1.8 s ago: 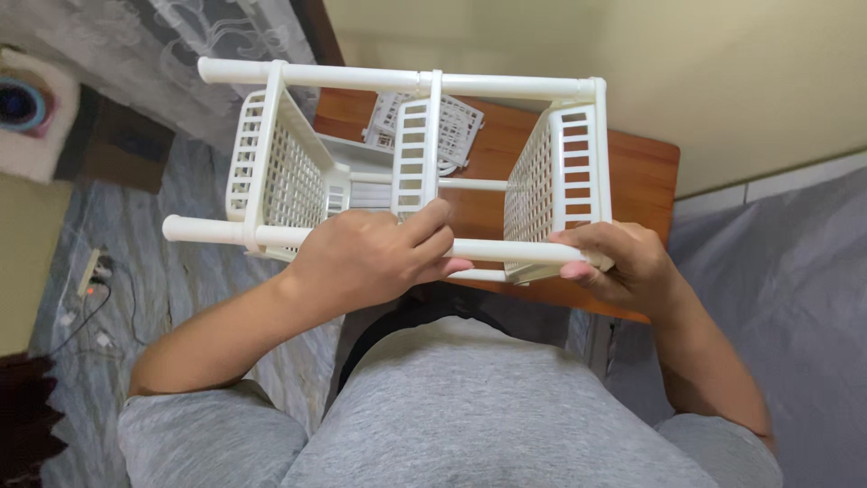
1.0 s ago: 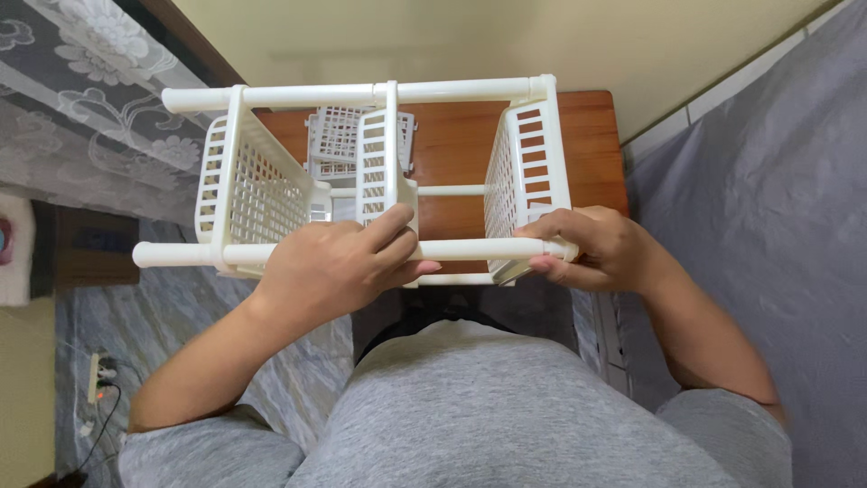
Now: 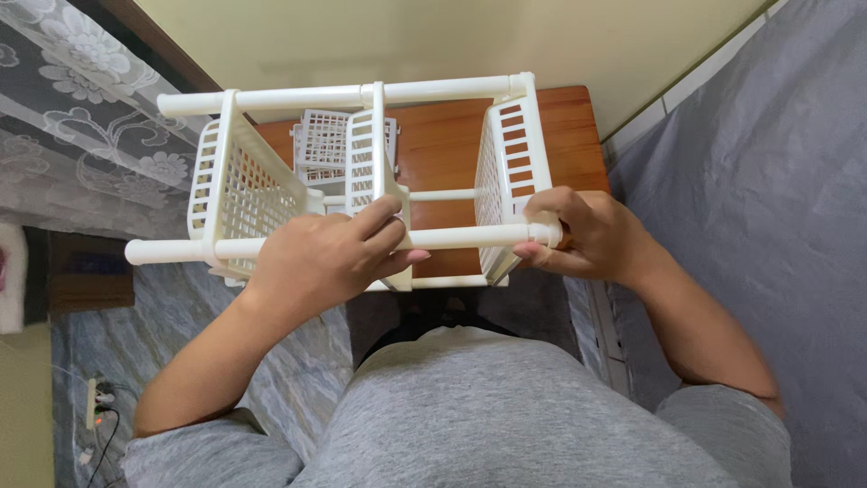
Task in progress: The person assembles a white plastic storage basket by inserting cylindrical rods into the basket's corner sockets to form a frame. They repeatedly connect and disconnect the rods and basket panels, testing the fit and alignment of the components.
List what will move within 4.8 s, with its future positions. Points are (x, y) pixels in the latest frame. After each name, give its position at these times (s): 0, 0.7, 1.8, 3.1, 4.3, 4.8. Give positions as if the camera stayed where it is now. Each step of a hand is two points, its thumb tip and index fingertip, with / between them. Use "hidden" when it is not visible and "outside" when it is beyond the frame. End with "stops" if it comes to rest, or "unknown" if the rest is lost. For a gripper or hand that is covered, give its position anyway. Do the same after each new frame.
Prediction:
white tiered basket rack: (322, 183) (318, 185) (315, 185) (296, 182) (313, 176) (318, 177)
white cylindrical rod: (448, 282) (444, 288) (438, 287) (434, 286) hidden (440, 248)
white cylindrical rod: (442, 195) (437, 202) (431, 202) (433, 197) (437, 174) (440, 159)
left hand: (421, 258)/(381, 237) (419, 261)/(382, 234) (421, 257)/(384, 230) (393, 258)/(349, 240) (413, 272)/(383, 244) (413, 275)/(389, 244)
right hand: (518, 254)/(529, 216) (513, 268)/(529, 225) (511, 255)/(523, 229) (538, 250)/(548, 217) (512, 72)/(494, 85) (512, 90)/(512, 97)

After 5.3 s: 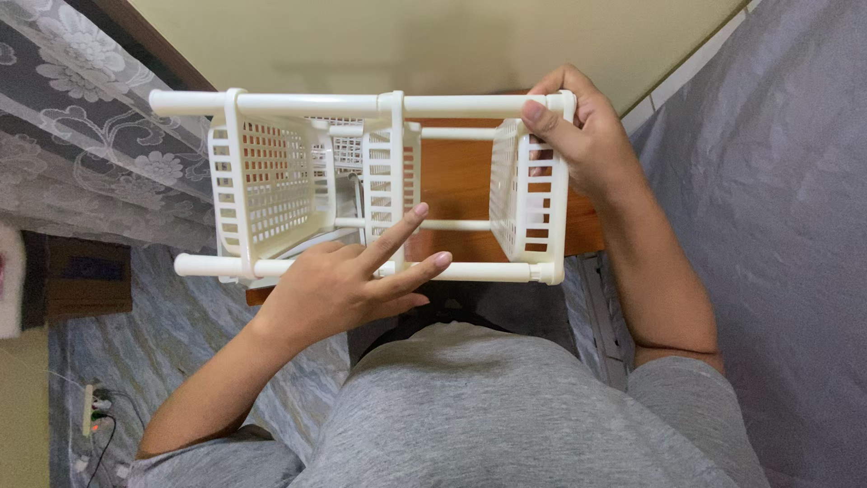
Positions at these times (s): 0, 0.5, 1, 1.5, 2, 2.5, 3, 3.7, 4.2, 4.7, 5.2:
white tiered basket rack: (339, 184) (365, 192) (341, 162) (331, 190) (310, 180) (303, 170) (303, 172) (299, 174) (304, 175) (227, 194) (262, 197)
shallow white basket tray: (531, 190) (533, 187) (509, 144) (500, 170) (486, 158) (485, 146) (482, 152) (479, 154) (485, 157) (533, 160) (511, 150)
white cylindrical rod: (455, 225) (474, 178) (455, 132) (446, 172) (429, 145) (428, 134) (425, 140) (422, 141) (430, 136) (347, 118) (395, 131)
white cylindrical rod: (458, 133) (465, 87) (443, 39) (431, 88) (416, 58) (413, 43) (411, 51) (408, 52) (415, 50) (302, 35) (345, 47)
left hand: (419, 302)/(446, 254) (385, 221)/(319, 111) (403, 254)/(418, 180) (410, 244)/(379, 230) (399, 247)/(374, 227) (393, 241)/(375, 212) (395, 237)/(395, 193) (389, 244)/(388, 198) (392, 256)/(377, 223) (319, 266)/(285, 259) (334, 272)/(300, 264)
right hand: (529, 105)/(534, 106) (518, 171)/(528, 157) (497, 217)/(511, 187) (501, 227)/(508, 204) (508, 233)/(505, 211) (512, 223)/(480, 203) (510, 223)/(472, 206) (510, 226)/(471, 213) (511, 243)/(477, 224) (581, 224)/(551, 210) (572, 225)/(535, 214)

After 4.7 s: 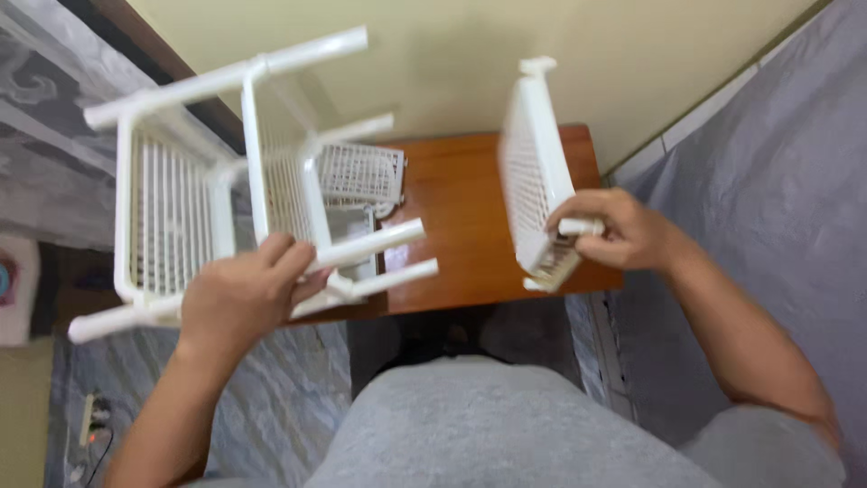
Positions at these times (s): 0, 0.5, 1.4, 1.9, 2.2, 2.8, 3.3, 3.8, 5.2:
white tiered basket rack: (237, 203) (271, 206) (286, 204) (275, 194) (252, 174) (314, 162) (309, 164) (313, 164) (378, 184)
shallow white basket tray: (538, 176) (514, 165) (542, 120) (585, 100) (545, 142) (493, 162) (487, 157) (486, 156) (464, 180)
white cylindrical rod: (356, 131) (403, 145) (426, 137) (397, 77) (357, 32) (384, 5) (367, 3) (376, 7) (458, 63)
white cylindrical rod: (316, 52) (357, 64) (358, 46) (254, 21) (191, 9) outside outside outside (324, 50)
left hand: (324, 275)/(291, 268) (339, 282)/(306, 273) (300, 268)/(277, 248) (180, 245)/(185, 245) (82, 292)/(113, 272) (175, 275)/(195, 262) (183, 276)/(202, 256) (188, 265)/(213, 252) (278, 273)/(293, 262)
right hand: (584, 240)/(555, 225) (575, 241)/(539, 229) (578, 256)/(552, 200) (637, 206)/(621, 193) (601, 218)/(587, 208) (549, 204)/(539, 198) (539, 191)/(528, 189) (536, 189)/(531, 189) (478, 274)/(453, 231)

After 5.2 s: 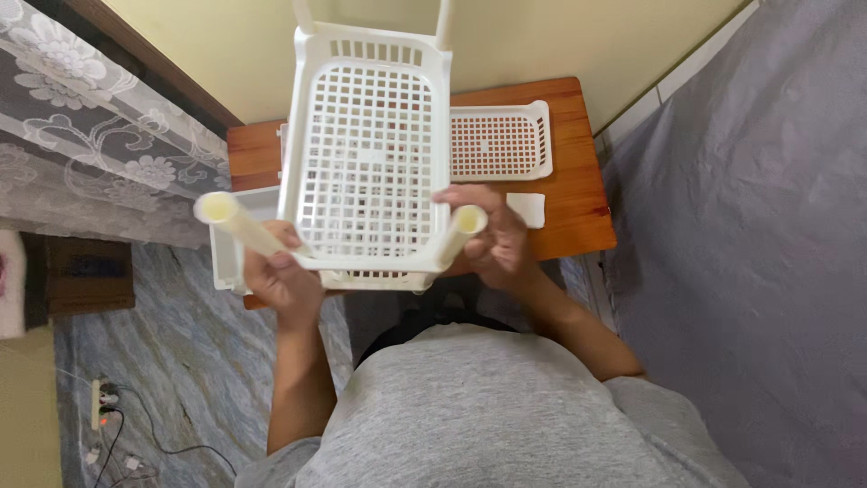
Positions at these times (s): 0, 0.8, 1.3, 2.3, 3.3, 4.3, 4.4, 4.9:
white tiered basket rack: (370, 157) (462, 164) (455, 160) (465, 175) (448, 207) stops
white cylindrical rod: (446, 22) (586, 54) (607, 102) (606, 194) (552, 226) (551, 228) (551, 228) (560, 223)
white cylindrical rod: (303, 15) (455, 31) (504, 34) (582, 60) (530, 124) stops
left hand: (274, 255)/(289, 246) (383, 209)/(375, 197) (346, 151)/(355, 151) (364, 149)/(345, 110) (377, 195)/(352, 163) (411, 217)/(400, 187) (468, 239)/(465, 204) (472, 264)/(475, 215)
right hand: (478, 244)/(451, 202) (461, 266)/(468, 265) (653, 172)/(654, 117) (549, 128)/(555, 88) (513, 169)/(518, 140) (585, 239)/(545, 215) (569, 239)/(541, 220) (536, 214)/(540, 224)

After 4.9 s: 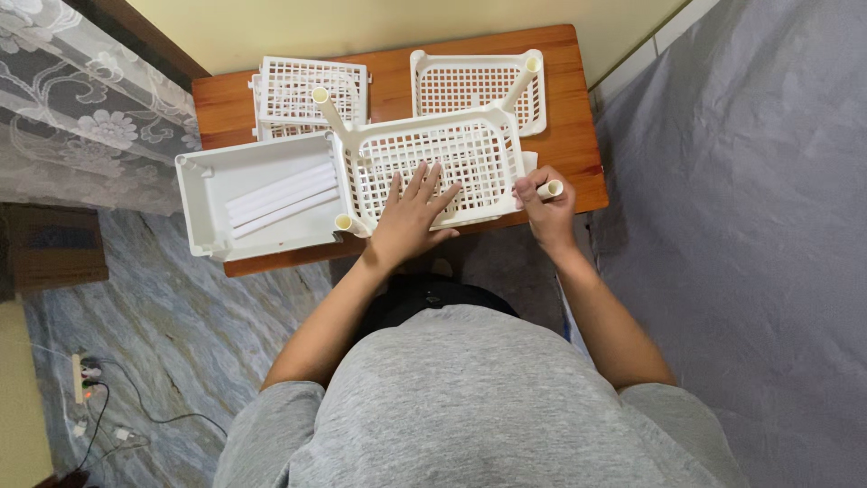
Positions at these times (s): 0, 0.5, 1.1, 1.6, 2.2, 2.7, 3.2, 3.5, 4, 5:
left hand: (455, 235)/(459, 184) (438, 221)/(458, 186) (435, 217)/(466, 195) (435, 216)/(467, 195) (431, 215)/(466, 197) (430, 214)/(463, 195) (431, 217)/(460, 196) (430, 213)/(457, 192) (429, 219)/(456, 192) (425, 222)/(455, 197)
right hand: (521, 181)/(524, 193) (526, 175)/(536, 206) (525, 168)/(527, 203) (514, 179)/(516, 197) (523, 174)/(523, 206) (514, 177)/(518, 192) (514, 169)/(522, 202) (508, 173)/(512, 192) (518, 167)/(518, 200) (510, 176)/(513, 206)

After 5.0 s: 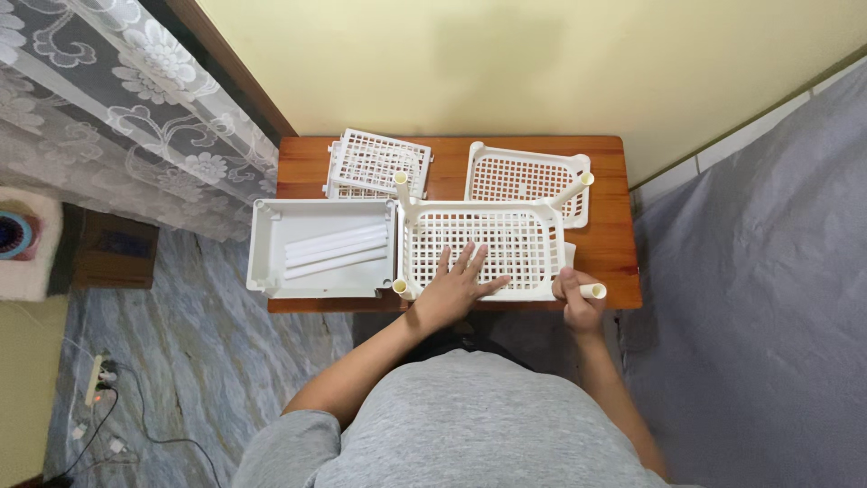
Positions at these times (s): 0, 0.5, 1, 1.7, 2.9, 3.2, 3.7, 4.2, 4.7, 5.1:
white cylindrical rod: (587, 290) (584, 290) (584, 289) (584, 288) (536, 188) (532, 195) (535, 191) hidden hidden hidden
left hand: (475, 294)/(509, 276) (473, 290)/(509, 275) (475, 294)/(507, 277) (474, 292)/(506, 276) (480, 294)/(509, 271) (480, 292)/(511, 272) (500, 311)/(505, 265) (516, 271)/(496, 211) stops
right hand: (567, 269)/(566, 296) (567, 267)/(561, 289) (561, 278)/(565, 303) (562, 273)/(566, 299) (544, 199)/(544, 193) (533, 192)/(540, 189) (574, 181)/(564, 179) (559, 157)/(564, 190) (553, 169)/(561, 190) (565, 155)/(559, 185)

